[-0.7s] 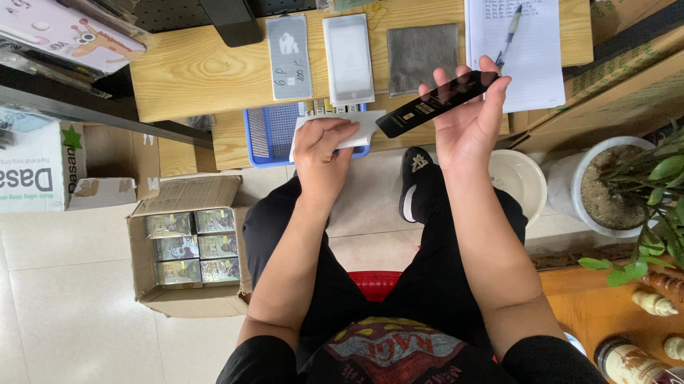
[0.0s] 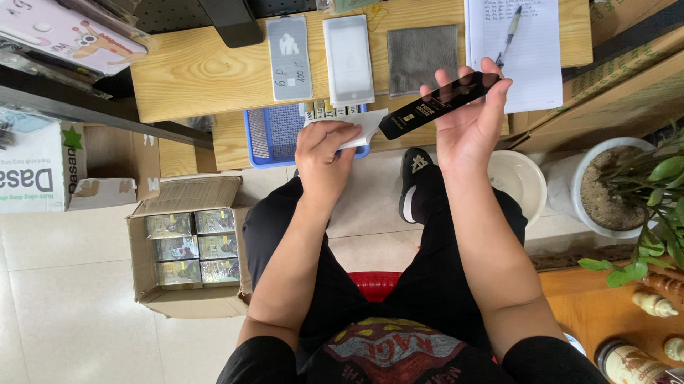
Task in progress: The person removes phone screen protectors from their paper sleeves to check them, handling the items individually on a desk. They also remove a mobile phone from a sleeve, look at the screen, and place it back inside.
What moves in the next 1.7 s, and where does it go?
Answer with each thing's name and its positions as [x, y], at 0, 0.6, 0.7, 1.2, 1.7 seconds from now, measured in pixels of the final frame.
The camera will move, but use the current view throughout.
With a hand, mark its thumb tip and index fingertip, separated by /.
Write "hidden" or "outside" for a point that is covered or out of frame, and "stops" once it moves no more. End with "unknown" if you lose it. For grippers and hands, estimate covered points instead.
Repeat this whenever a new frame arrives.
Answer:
black glass screen protector: [439, 106] [391, 113] [383, 114] hidden hidden
white paper sleeve with handwritten label: [344, 131] [358, 143] [356, 138] [363, 151] [342, 118]
left hand: [355, 140]/[359, 134] [370, 139]/[373, 134] [366, 135]/[373, 134] [365, 133]/[365, 137] [305, 114]/[302, 110]
right hand: [510, 91]/[484, 67] [405, 121]/[422, 85] [389, 127]/[397, 89] [369, 139]/[370, 119] [367, 145]/[373, 148]

